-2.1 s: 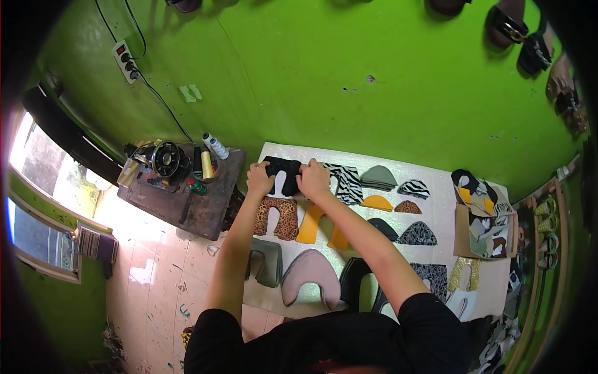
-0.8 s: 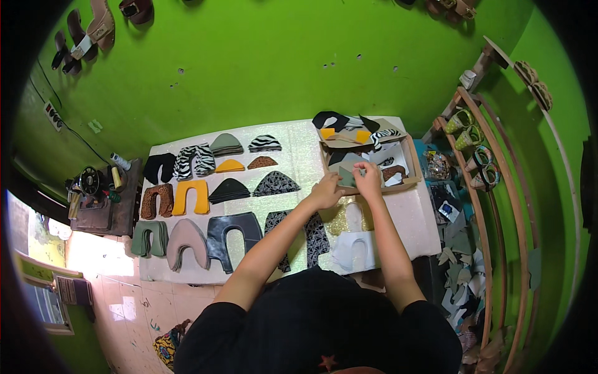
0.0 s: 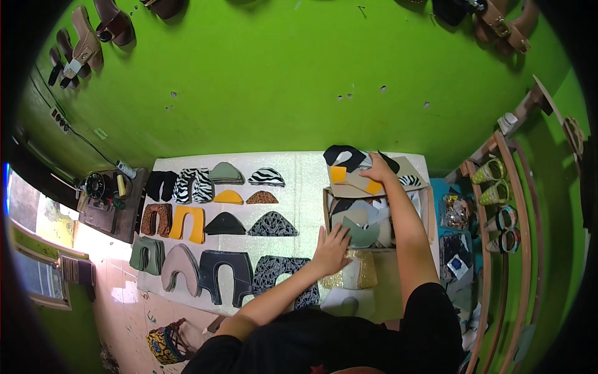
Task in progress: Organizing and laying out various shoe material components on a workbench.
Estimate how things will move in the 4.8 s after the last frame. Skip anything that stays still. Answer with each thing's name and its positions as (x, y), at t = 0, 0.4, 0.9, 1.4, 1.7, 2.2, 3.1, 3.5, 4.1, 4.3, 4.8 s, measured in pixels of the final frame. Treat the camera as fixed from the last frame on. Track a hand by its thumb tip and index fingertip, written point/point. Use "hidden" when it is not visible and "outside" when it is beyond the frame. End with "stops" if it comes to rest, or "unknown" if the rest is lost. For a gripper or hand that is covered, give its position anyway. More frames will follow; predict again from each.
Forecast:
zebra-print toe pieces: hidden hidden hidden (383, 188) (369, 286) (369, 286) (366, 303) (392, 256) (338, 289) (307, 301) (201, 320)
black fabric cutout: (343, 155) (343, 155) (343, 155) (375, 147) stops
left hand: (350, 261)/(349, 234) (352, 260)/(351, 235) (351, 259)/(350, 235) (347, 257)/(349, 233) (349, 248)/(348, 226) (351, 239)/(349, 226) (354, 220)/(347, 201) (347, 212)/(348, 201) (326, 237)/(331, 223) (305, 237)/(304, 232) (257, 252)/(254, 233)
right hand: (361, 172)/(370, 152) (360, 171)/(369, 153) (360, 180)/(369, 160) (385, 166)/(384, 173) (374, 194)/(373, 196) (367, 244)/(367, 250) (361, 267)/(363, 256) (384, 226)/(390, 219) (350, 225)/(351, 224) (325, 233)/(334, 224) (263, 248)/(265, 243)

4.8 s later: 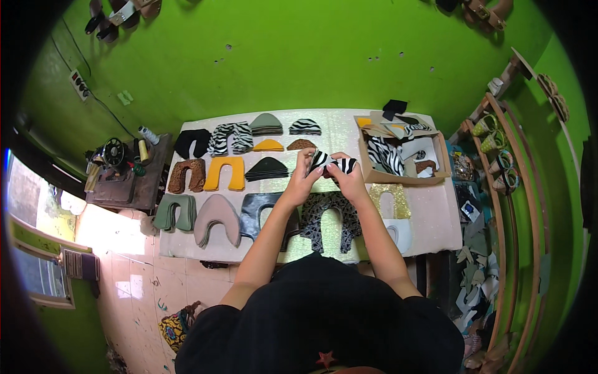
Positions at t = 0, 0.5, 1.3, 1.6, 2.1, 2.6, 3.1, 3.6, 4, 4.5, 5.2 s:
zebra-print toe pieces: (331, 164) (287, 166) (304, 166) (309, 167) (311, 166) (310, 166) (313, 166) (315, 168) (316, 171) (320, 170) (317, 177)
left hand: (321, 167)/(315, 155) (285, 163)/(282, 146) (313, 178)/(299, 145) (315, 177)/(303, 146) (311, 169)/(304, 152) (316, 178)/(311, 157) (318, 178)/(311, 152) (315, 177)/(309, 151) (314, 177)/(309, 156) (327, 184)/(322, 156) (316, 192)/(318, 158)
right hand: (327, 165)/(326, 161) (308, 163)/(309, 156) (323, 162)/(321, 166) (330, 161)/(326, 166) (332, 163)/(329, 164) (334, 162)/(332, 160) (332, 164)/(330, 159) (334, 162)/(325, 160) (349, 162)/(331, 153) (345, 160)/(325, 145) (323, 196)/(323, 166)

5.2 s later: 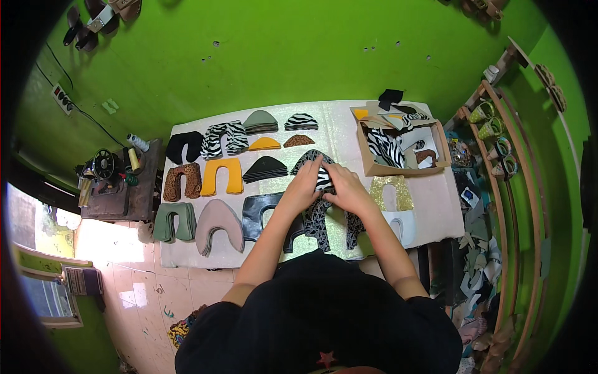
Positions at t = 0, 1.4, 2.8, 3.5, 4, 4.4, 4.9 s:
zebra-print toe pieces: (322, 178) (303, 119) stops
zebra-print half-moon piece: hidden hidden hidden (393, 124) (373, 125) (368, 123) (366, 125)
zebra-print piece with pale backing: hidden hidden hidden hidden (392, 110) (380, 113) (393, 118)
left hand: (319, 190)/(320, 156) (291, 124)/(289, 119) (353, 133)/(351, 113) (394, 121)/(384, 105) (381, 131)/(382, 126) (378, 126)/(378, 121) (365, 121)/(369, 115)
right hand: (327, 195)/(325, 163) (314, 121)/(315, 115) (380, 131)/(380, 116) (403, 120)/(401, 114) (387, 117)/(393, 111) (387, 118)/(391, 113) (399, 114)/(402, 113)

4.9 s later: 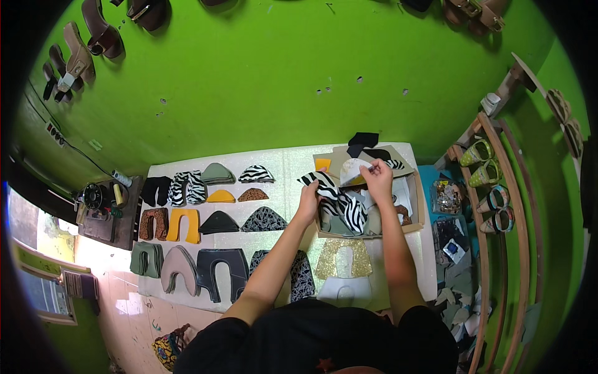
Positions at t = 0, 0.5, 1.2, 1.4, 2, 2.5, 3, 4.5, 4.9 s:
zebra-print half-moon piece: (319, 183) (321, 201) (297, 223) (291, 225) (266, 227) (254, 222) (253, 204) (262, 173) (260, 172)
zebra-print piece with pale backing: (354, 172) (365, 199) (301, 220) (293, 223) (269, 225) (254, 220) (252, 203) (262, 172) (260, 172)
left hand: (316, 180)/(324, 170) (315, 199)/(314, 186) (278, 210)/(302, 204) (273, 210)/(297, 207) (247, 211)/(277, 211) (250, 216)/(263, 208) (244, 206)/(249, 198) (255, 179)/(255, 170) (257, 181)/(256, 166)
right hand: (361, 167)/(366, 165) (370, 186)/(366, 189) (302, 216)/(299, 207) (294, 219)/(292, 209) (268, 223)/(268, 213) (254, 218)/(253, 212) (267, 207)/(271, 208) (267, 181)/(268, 163) (268, 190)/(271, 174)

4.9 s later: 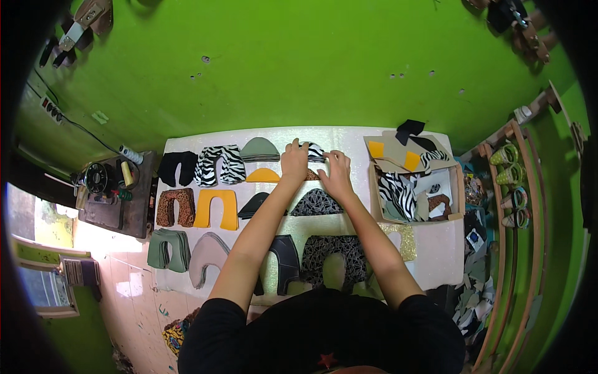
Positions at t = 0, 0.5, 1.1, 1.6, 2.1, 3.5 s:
zebra-print half-moon piece: (403, 199) (403, 199) (395, 188) (398, 192) (375, 199) (334, 213)
left hand: (304, 160)/(305, 144) (376, 206)/(379, 196) (405, 219)/(392, 210) (384, 199)/(384, 187) (364, 197)/(365, 188) (326, 196)/(337, 186)
right hand: (321, 171)/(326, 154) (399, 193)/(408, 183) (391, 207)/(403, 190) (395, 192)/(399, 183) (382, 204)/(388, 195) (357, 196)/(358, 185)

